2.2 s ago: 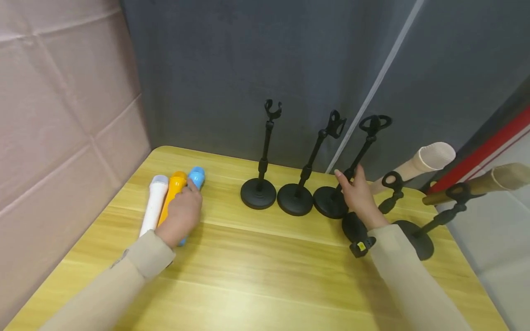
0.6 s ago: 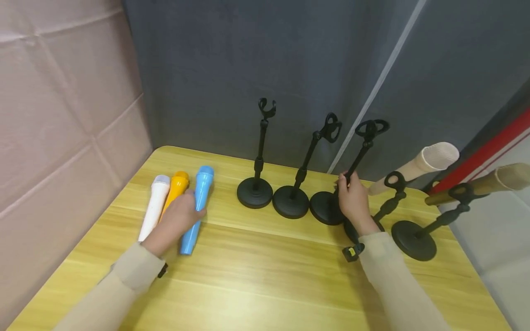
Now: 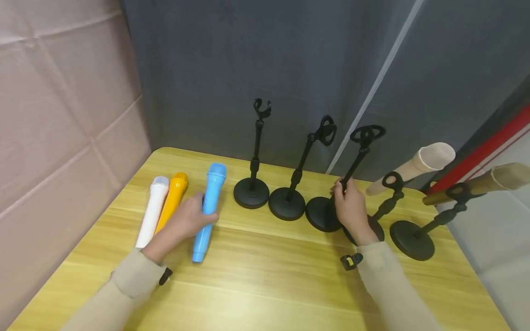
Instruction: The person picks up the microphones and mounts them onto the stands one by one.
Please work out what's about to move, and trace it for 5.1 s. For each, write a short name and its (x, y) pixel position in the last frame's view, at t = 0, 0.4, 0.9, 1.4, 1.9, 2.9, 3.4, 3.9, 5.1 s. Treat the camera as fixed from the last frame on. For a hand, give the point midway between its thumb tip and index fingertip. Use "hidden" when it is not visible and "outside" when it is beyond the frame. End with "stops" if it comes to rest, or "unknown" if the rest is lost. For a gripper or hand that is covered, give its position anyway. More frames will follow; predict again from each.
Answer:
blue microphone: (209, 210) (212, 209) (220, 207) (229, 203) (237, 202) (250, 197) (259, 186) (272, 172) (310, 137)
black microphone stand: (348, 176) (347, 183) (344, 190) (342, 194) (340, 198) (336, 203) (332, 204) (329, 207) (313, 211)
left hand: (209, 209) (214, 210) (228, 206) (236, 195) (247, 198) (261, 187) (267, 182) (275, 167) (326, 150)
right hand: (338, 184) (337, 190) (335, 198) (332, 202) (328, 207) (323, 212) (319, 214) (316, 216) (300, 222)

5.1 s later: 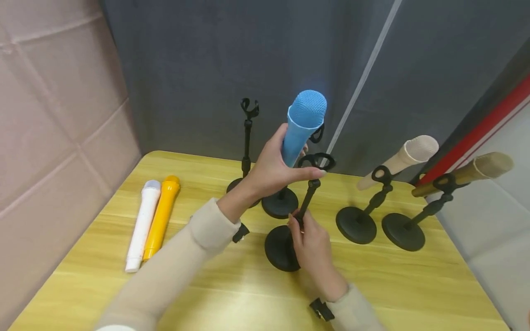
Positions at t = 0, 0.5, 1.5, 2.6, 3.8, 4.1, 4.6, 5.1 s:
blue microphone: (297, 135) (310, 139) (310, 137) (308, 143) (307, 157) (306, 154) stops
black microphone stand: (304, 208) (300, 208) (291, 206) stops
left hand: (313, 147) (324, 153) (320, 153) (320, 159) (319, 165) (318, 167) (318, 168) (319, 160)
right hand: (292, 219) (289, 219) (280, 218) stops

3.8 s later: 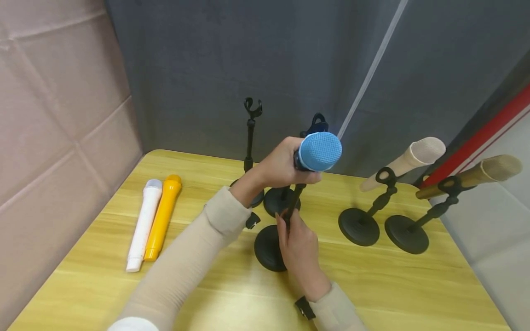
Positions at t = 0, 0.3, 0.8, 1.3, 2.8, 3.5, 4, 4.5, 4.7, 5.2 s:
left hand: (324, 166) (322, 168) (322, 169) (323, 161) (296, 215) (296, 224) stops
right hand: (282, 219) (282, 218) (281, 218) (278, 219) (273, 246) stops

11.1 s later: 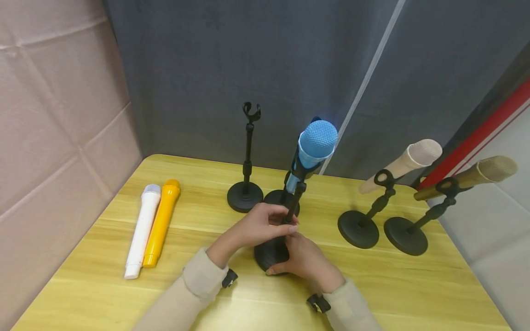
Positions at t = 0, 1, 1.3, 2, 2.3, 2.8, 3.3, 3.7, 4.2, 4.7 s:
blue microphone: (308, 159) (309, 159) (308, 161) (307, 163) (307, 163) (305, 168) (306, 168) (297, 181) (293, 190) (292, 190)
black microphone stand: (291, 211) (292, 211) (292, 212) (291, 213) (291, 213) (291, 215) (291, 214) (289, 217) (288, 222) (288, 222)
left hand: (296, 228) (293, 221) (293, 221) (293, 220) (294, 218) (293, 220) (294, 213) (294, 220) (294, 223) (293, 227)

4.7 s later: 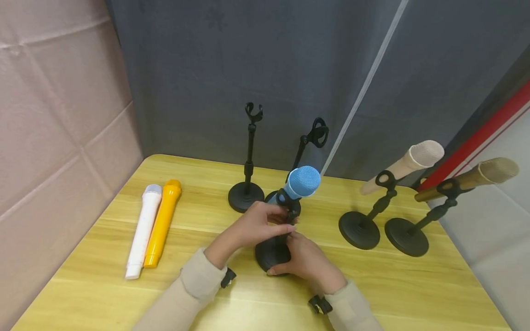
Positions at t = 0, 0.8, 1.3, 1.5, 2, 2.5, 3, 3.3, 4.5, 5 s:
left hand: (295, 227) (290, 226) (295, 230) (299, 229) (293, 227) (293, 227) (293, 227) (292, 228) (290, 242) (276, 253)

